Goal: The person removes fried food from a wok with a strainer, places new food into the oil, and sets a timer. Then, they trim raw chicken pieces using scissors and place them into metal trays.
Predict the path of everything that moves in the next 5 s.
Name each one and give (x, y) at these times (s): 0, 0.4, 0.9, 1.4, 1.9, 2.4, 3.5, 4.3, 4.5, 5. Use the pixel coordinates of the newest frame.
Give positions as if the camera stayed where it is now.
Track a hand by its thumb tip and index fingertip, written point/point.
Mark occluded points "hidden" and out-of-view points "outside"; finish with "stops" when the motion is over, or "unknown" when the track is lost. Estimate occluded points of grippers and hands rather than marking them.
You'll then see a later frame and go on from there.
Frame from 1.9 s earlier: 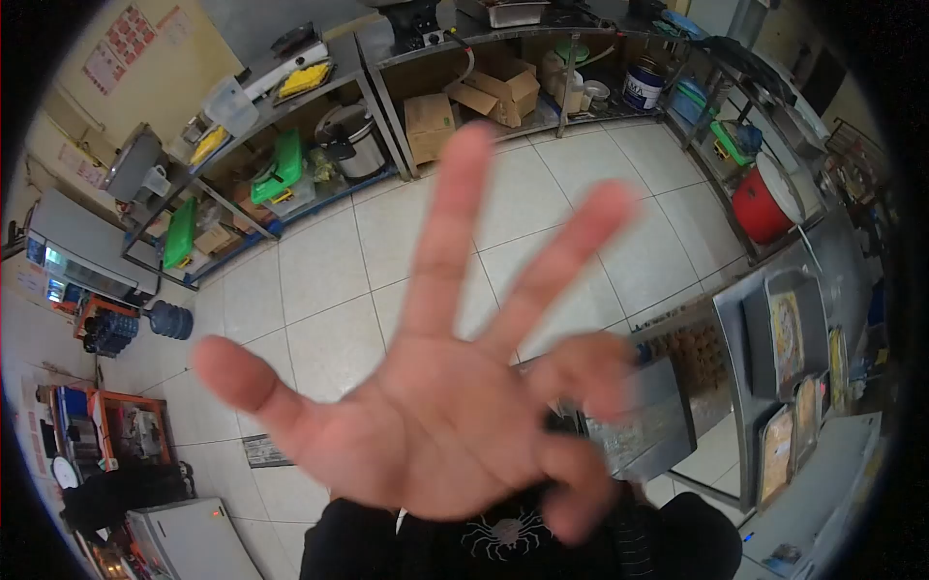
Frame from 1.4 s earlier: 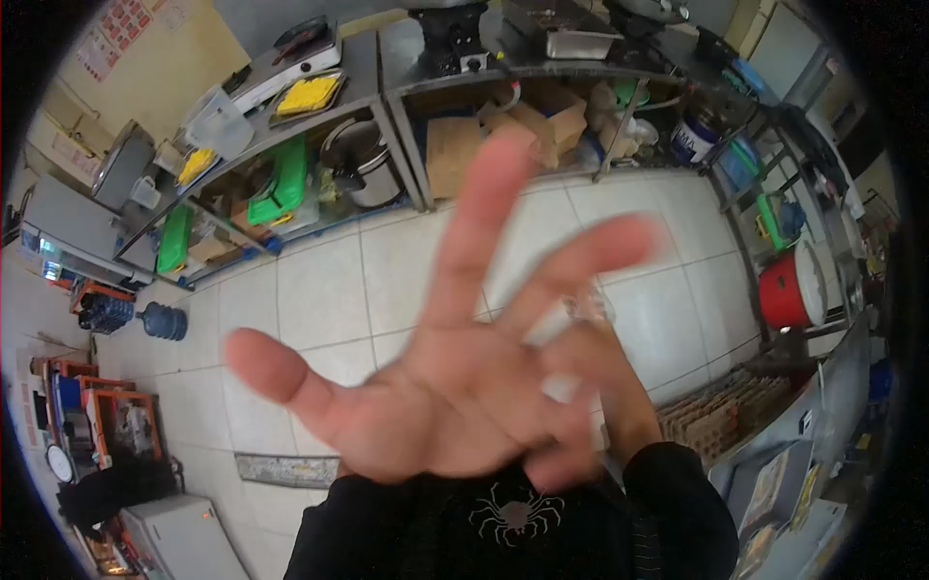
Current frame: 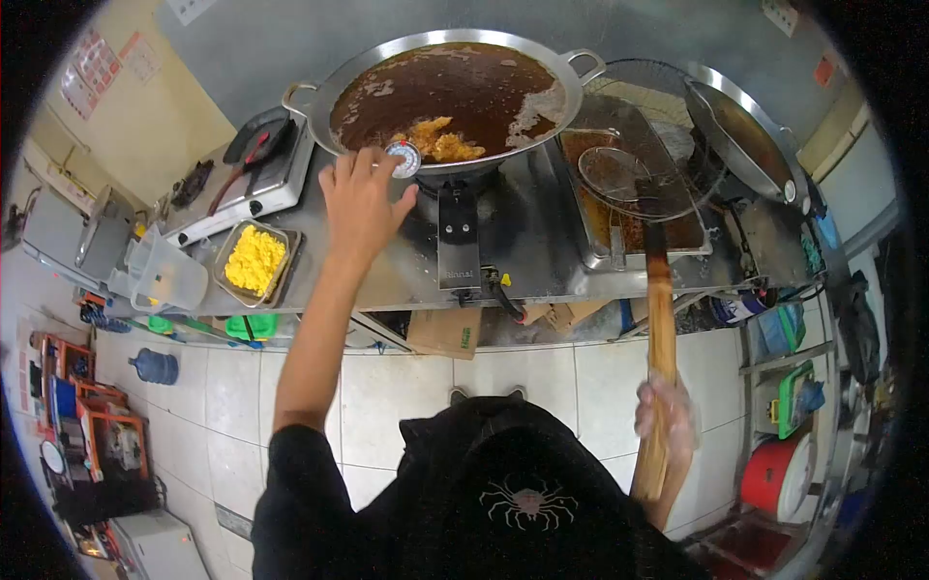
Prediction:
round dial thermometer: (404, 159) (403, 160) (325, 108) (221, 93) (275, 167) (401, 169) (419, 160) stops
large wire strainer with thick wooden handle: (653, 232) (754, 226) (569, 90) (503, 141) (488, 101) (526, 90) (673, 231) (641, 225) stops
golden fried food pieces: (440, 142) (440, 142) (440, 142) (440, 142) (401, 83) (437, 54) (631, 140) (590, 141) (596, 157) (596, 157)
left hand: (410, 186)/(400, 161) (407, 174)/(402, 138) (325, 126)/(310, 72) (213, 122)/(200, 63) (286, 189)/(254, 147) (409, 180)/(390, 159) (507, 345)/(492, 357) (586, 409)/(577, 416) (659, 375)/(650, 381) (756, 382)/(748, 386)
right hand: (661, 374)/(657, 368) (750, 367)/(750, 367) (692, 163)/(693, 157) (651, 168)/(643, 168) (583, 132)/(584, 152) (641, 143)/(638, 165) (710, 372)/(705, 351) (738, 330)/(715, 322) (766, 364)/(756, 374) unknown

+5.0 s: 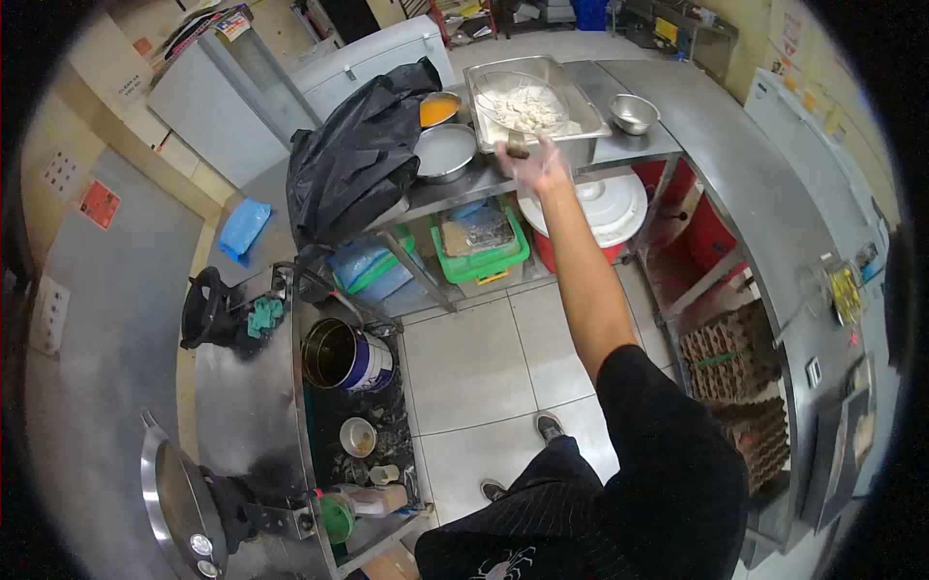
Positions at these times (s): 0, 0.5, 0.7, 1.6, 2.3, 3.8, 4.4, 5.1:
smaller wire skimmer with dark wooden handle: (520, 130) (448, 99) (291, 344) hidden hidden hidden hidden hidden
batch of floured raw food pieces: (523, 106) (488, 76) (400, 197) hidden hidden hidden hidden hidden
left hand: (422, 519)/(431, 523) outside outside outside outside outside outside outside
right hand: (537, 129)/(515, 137) (520, 168)/(516, 143) (484, 150)/(456, 140) unknown

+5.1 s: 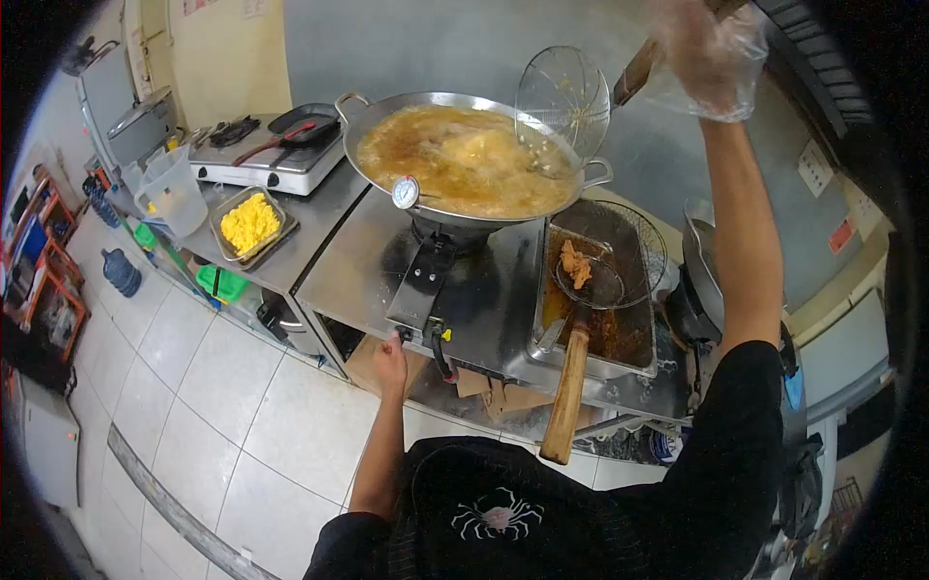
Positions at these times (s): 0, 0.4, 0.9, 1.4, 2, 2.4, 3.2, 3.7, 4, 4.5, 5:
large wire strainer with thick wooden handle: (584, 312) (584, 312) (584, 312) (585, 316) (574, 334) (580, 337) (590, 317) (614, 367) hidden hidden hidden
golden fried food pieces: (575, 264) (575, 264) (575, 264) (575, 264) (571, 277) (580, 278) (592, 265) (627, 344) hidden hidden hidden
smaller wire skimmer with dark wooden handle: (588, 104) (577, 94) (587, 103) (655, 150) (736, 193) (684, 239) (617, 329) hidden hidden hidden hidden
left hand: (397, 330)/(397, 338) (401, 332)/(402, 345) (396, 332)/(410, 342) (581, 378)/(594, 399) (468, 495)/(474, 466) (465, 506)/(467, 476) (546, 405)/(542, 424) (521, 511)/(501, 509) outside unknown

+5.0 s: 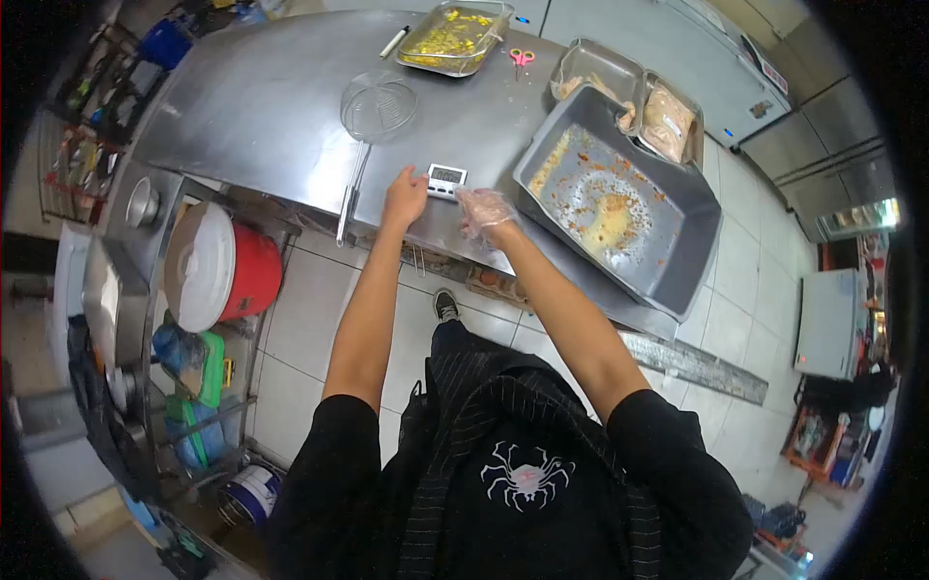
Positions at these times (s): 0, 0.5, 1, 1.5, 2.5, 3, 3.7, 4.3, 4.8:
white digital timer: (446, 181) (446, 154) (460, 142) (454, 142) (438, 143) (437, 146) (435, 176) (499, 230) (499, 230)
left hand: (425, 175)/(413, 167) (430, 152)/(435, 145) (449, 149)/(445, 124) (445, 156)/(440, 122) (432, 160)/(428, 131) (427, 164)/(428, 141) (418, 174)/(412, 170) (654, 495)/(646, 488) (689, 355)/(677, 353)
right hand: (458, 193)/(469, 192) (462, 165)/(465, 167) (467, 158)/(472, 166) (460, 167)/(471, 176) (445, 168)/(461, 182) (450, 171)/(456, 180) (552, 284)/(552, 277) (679, 490)/(669, 476) (677, 434)/(665, 428)

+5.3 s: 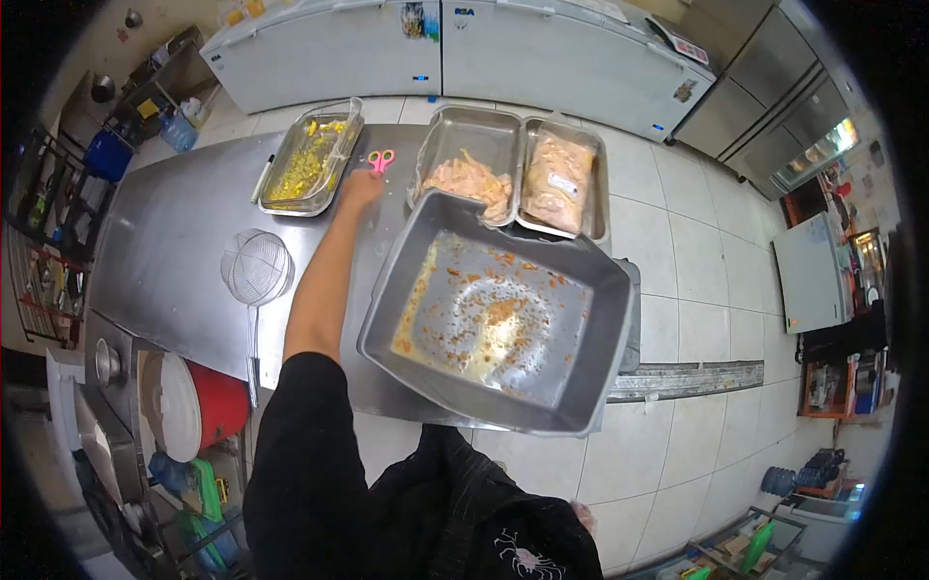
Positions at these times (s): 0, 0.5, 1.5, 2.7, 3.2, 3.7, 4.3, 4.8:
pink-handled scissors: (379, 162) (488, 255) (706, 483) (817, 347) (807, 266) (758, 148) (689, 76) (638, 29)
left hand: (387, 175)/(385, 177) (399, 162)/(389, 165) (715, 489)/(716, 484) (784, 399)/(780, 398) (800, 260)/(796, 262) (754, 126)/(749, 134) (689, 95)/(687, 97) (626, 37)/(613, 37)
right hand: (571, 502)/(573, 500) (565, 511)/(566, 511) (723, 489)/(721, 480) (821, 349)/(816, 344) (805, 260)/(800, 263) (762, 149)/(758, 144) (700, 80)/(692, 76) (649, 32)/(642, 28)

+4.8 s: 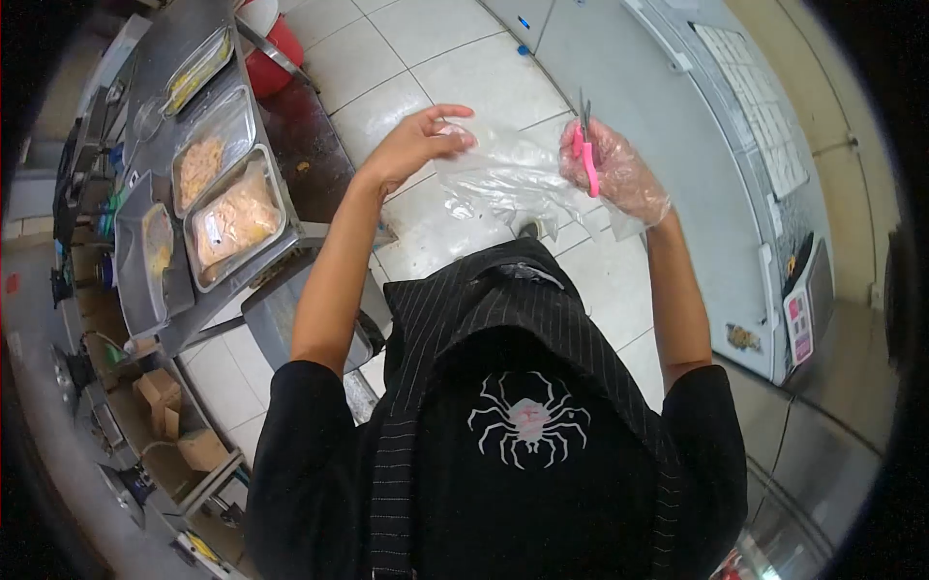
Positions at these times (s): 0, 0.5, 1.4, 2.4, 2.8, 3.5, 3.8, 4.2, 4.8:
pink-handled scissors: (586, 148) (469, 107) (324, 52) (286, 171) (278, 161) (245, 87) (239, 58) (214, 40) (198, 66)
metal tray of raw chicken strips: (212, 149) (212, 149) (212, 149) (212, 149) (212, 149) (212, 149) (217, 124) (235, 125) (230, 104)
plastic-wrapped metal tray of yellow food: (197, 71) (197, 71) (197, 71) (197, 71) (197, 71) (197, 71) (197, 71) (183, 69) (173, 70)
left hand: (467, 130)/(469, 114) (402, 38)/(426, 74) (321, 82)/(322, 82) (234, 256)/(226, 213) (196, 233)/(204, 208) (220, 130)/(223, 154) (200, 124)/(196, 141) (191, 165)/(192, 175) (180, 156)/(191, 160)
right hand: (560, 169)/(561, 147) (478, 94)/(458, 90) (320, 65)/(314, 59) (288, 172)/(266, 182) (286, 159)/(267, 171) (241, 99)/(238, 91) (227, 68)/(232, 62) (203, 52)/(210, 48) (193, 76)/(197, 70)

